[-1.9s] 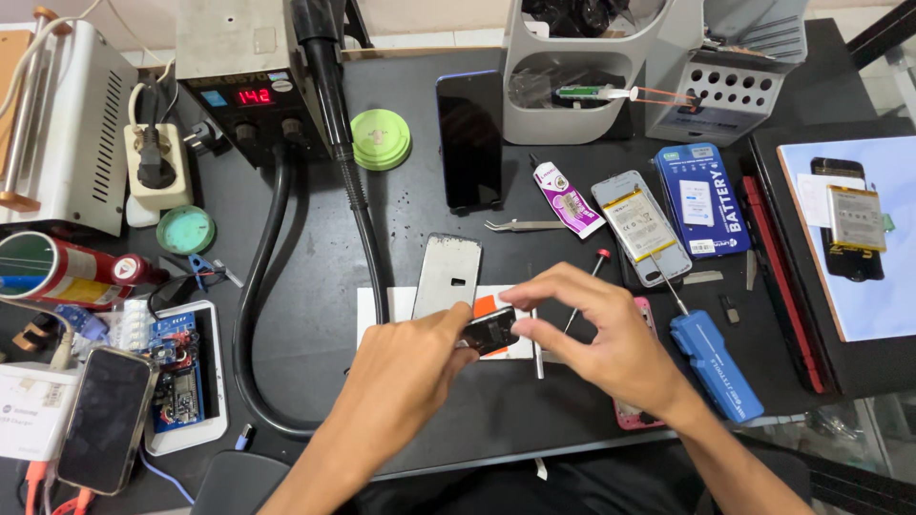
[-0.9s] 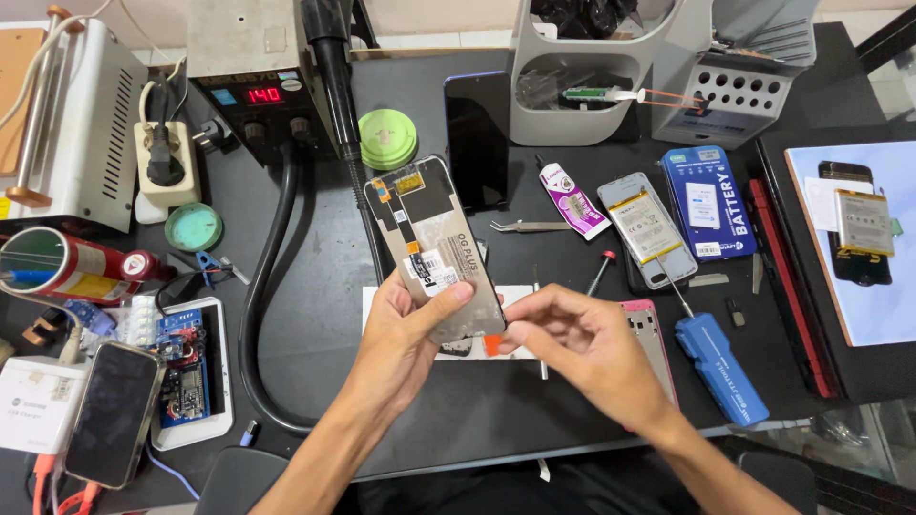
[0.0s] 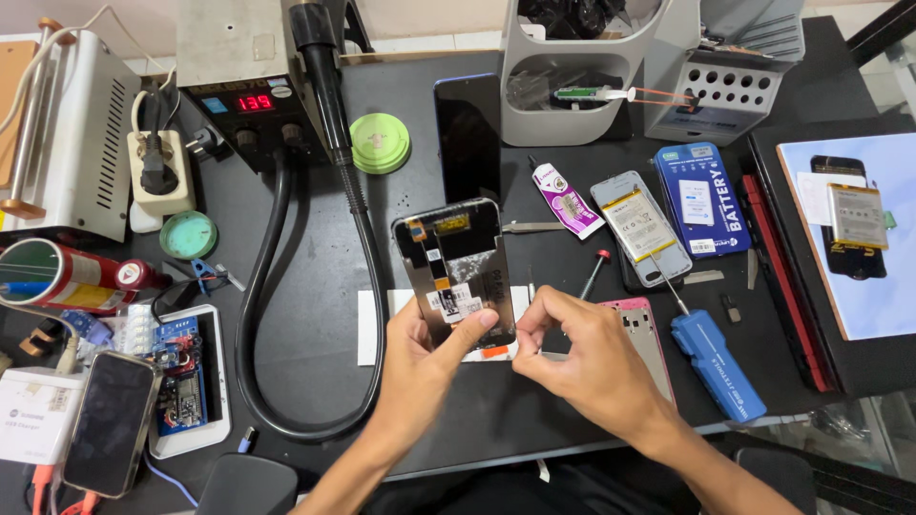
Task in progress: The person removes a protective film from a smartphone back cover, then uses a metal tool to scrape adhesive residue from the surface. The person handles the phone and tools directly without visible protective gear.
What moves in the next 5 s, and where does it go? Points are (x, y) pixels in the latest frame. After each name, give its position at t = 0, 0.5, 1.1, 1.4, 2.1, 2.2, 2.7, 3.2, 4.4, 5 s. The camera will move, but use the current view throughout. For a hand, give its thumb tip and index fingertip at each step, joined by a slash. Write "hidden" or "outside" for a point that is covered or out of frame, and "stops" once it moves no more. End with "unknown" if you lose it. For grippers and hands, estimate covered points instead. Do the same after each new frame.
phone display panel with orange flex cable: (455, 276) (454, 276) (438, 263) (443, 269) (456, 277) (455, 277) (435, 262) (354, 229) (324, 271) (341, 268)
left hand: (487, 317)/(484, 296) (488, 315)/(485, 293) (470, 302)/(463, 271) (478, 311)/(473, 281) (489, 316)/(484, 297) (489, 315)/(484, 296) (474, 304)/(465, 277) (377, 241)/(376, 221) (334, 288)/(301, 264) (344, 273)/(322, 250)
right hand: (520, 348)/(530, 337) (515, 340)/(534, 331) (548, 287)/(560, 324) (521, 339)/(520, 328) (513, 349)/(535, 338) (511, 352)/(534, 339) (529, 335)/(545, 326) (540, 273)/(524, 254) (503, 279)/(499, 268) (578, 282)/(578, 277)

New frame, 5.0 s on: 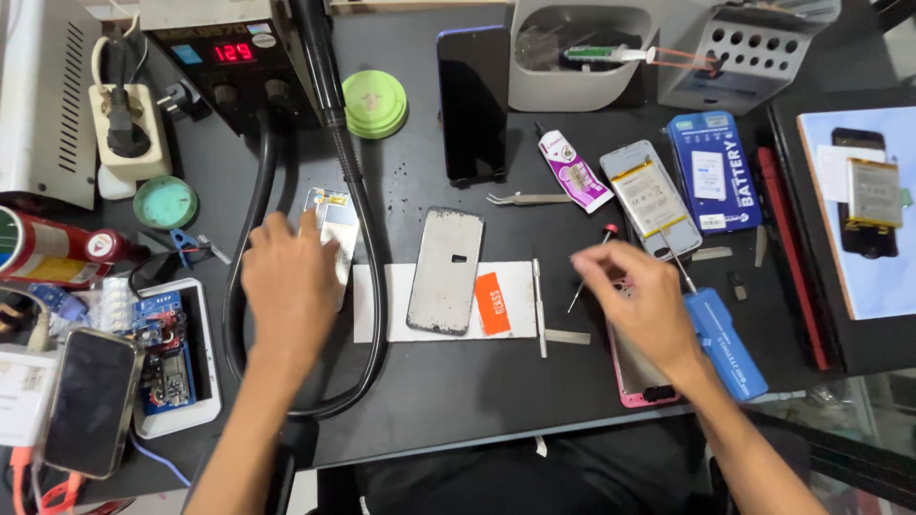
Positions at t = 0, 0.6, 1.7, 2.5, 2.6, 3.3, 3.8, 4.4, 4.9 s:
grey phone frame with black edges: (445, 272) (456, 291) (467, 313) (456, 325) stops
silver metal craft knife: (540, 308) (543, 307) (557, 364) (543, 383) (541, 386) (541, 388) (545, 390) stops
left hand: (334, 248)/(311, 224) (481, 325)/(441, 268) (472, 375)/(495, 336) (456, 383)/(487, 330) (454, 384)/(487, 331) (440, 381)/(473, 327) (448, 382)/(489, 339) stops
right hand: (582, 264)/(581, 258) (545, 347)/(553, 304) (535, 355)/(532, 335) (524, 374)/(525, 360) (522, 378)/(522, 362) (526, 385)/(516, 369) (527, 380)/(524, 359) (529, 386)/(531, 370) (527, 382)/(534, 369)

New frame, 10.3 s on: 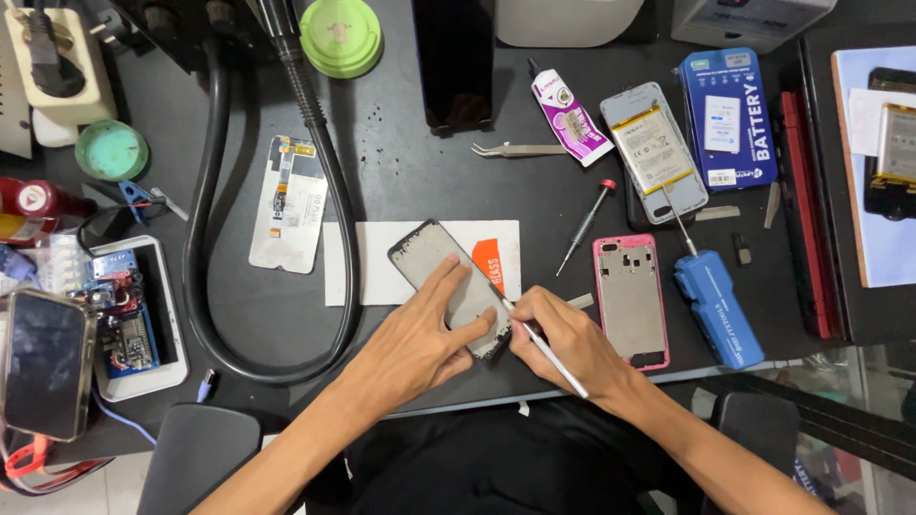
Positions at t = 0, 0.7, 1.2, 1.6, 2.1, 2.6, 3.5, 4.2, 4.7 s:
grey phone frame with black edges: (451, 290) (455, 286) (455, 287) (455, 287) (490, 242) (431, 263) (425, 308) (425, 305) (436, 309)
silver metal craft knife: (538, 340) (546, 342) (535, 331) (557, 340) (610, 304) (621, 328) (605, 409) (588, 400) (586, 397)
left hand: (461, 362)/(489, 314) (460, 355)/(492, 307) (461, 357)/(493, 308) (461, 356)/(491, 306) (444, 303)/(462, 266) (414, 214)/(475, 204) (416, 273)/(470, 239) (417, 269)/(470, 239) (429, 273)/(477, 243)
right hand: (516, 328)/(522, 318) (521, 326)/(529, 318) (512, 318)/(519, 308) (530, 322)/(535, 303) (556, 280)/(543, 277) (607, 283)/(574, 255) (555, 362)/(579, 355) (539, 348)/(564, 348) (538, 345)/(556, 341)

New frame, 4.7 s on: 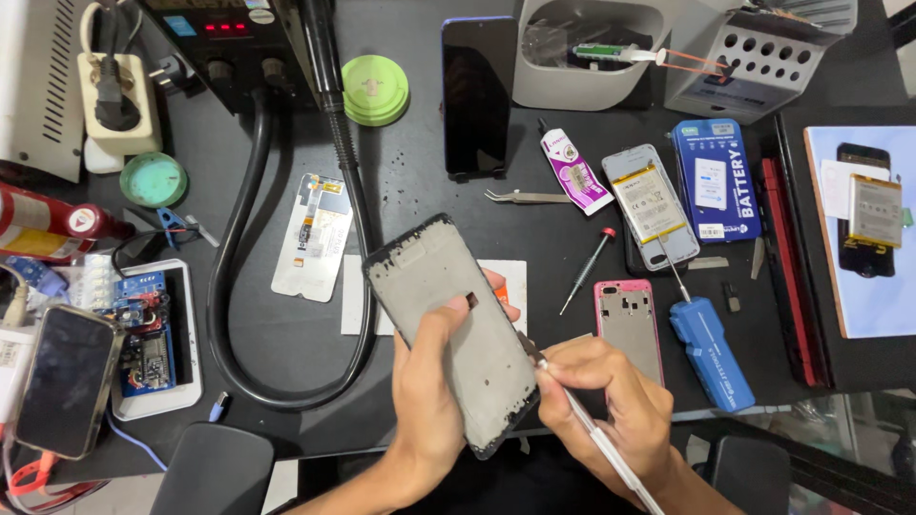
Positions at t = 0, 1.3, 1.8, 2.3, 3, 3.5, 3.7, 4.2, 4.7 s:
grey phone frame with black edges: (454, 336) (452, 342) (461, 347) (458, 346) (465, 345) (470, 329) (476, 312) (456, 299) (462, 304)
silver metal craft knife: (588, 423) (583, 426) (584, 425) (581, 424) (647, 413) (598, 372) (575, 359) (601, 318) (575, 341)
left hand: (450, 303)/(491, 280) (453, 313)/(489, 284) (458, 317)/(484, 287) (455, 317)/(486, 287) (468, 322)/(502, 291) (484, 323)/(504, 286) (487, 306)/(505, 276) (463, 277)/(495, 262) (469, 288)/(493, 266)
right hand: (544, 375)/(560, 370) (538, 380)/(561, 371) (541, 382)/(564, 379) (537, 377)/(558, 374) (597, 348)/(587, 330) (522, 336)/(527, 316) (524, 330)/(530, 314) (543, 287)/(563, 286) (518, 323)/(519, 305)

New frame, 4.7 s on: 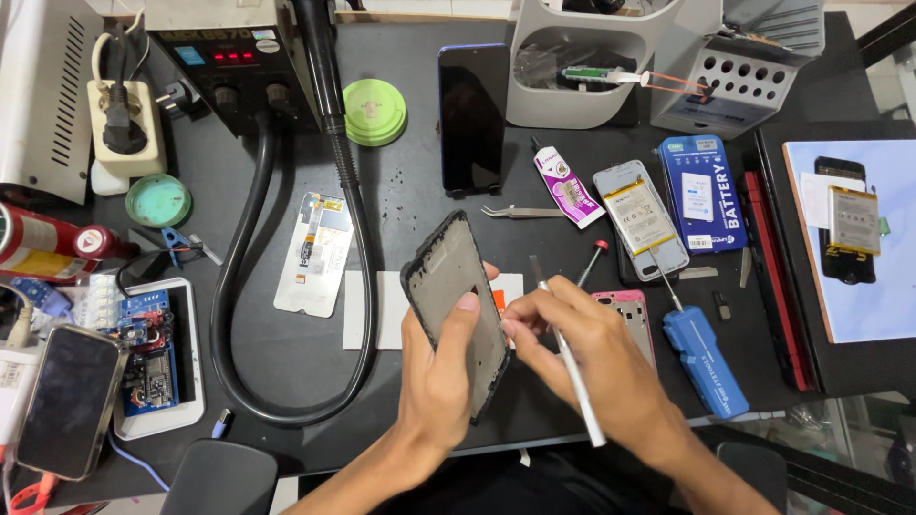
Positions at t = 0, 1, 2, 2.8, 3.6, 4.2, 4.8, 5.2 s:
grey phone frame with black edges: (457, 316) (452, 323) (443, 323) (459, 337) (460, 346) (458, 345) (450, 335) (447, 340)
silver metal craft knife: (567, 351) (585, 358) (607, 364) (604, 425) (589, 420) (578, 410) (569, 411) (571, 412)
left hand: (463, 300)/(487, 279) (459, 312)/(485, 282) (439, 304)/(483, 276) (457, 307)/(499, 284) (462, 313)/(500, 292) (460, 313)/(498, 295) (450, 305)/(482, 263) (451, 315)/(489, 280)
right hand: (511, 334)/(512, 316) (519, 346)/(522, 325) (552, 340)/(562, 323) (552, 376)/(569, 362) (537, 375)/(563, 370) (534, 377)/(553, 366) (542, 390)/(546, 368) (543, 389)/(564, 380)

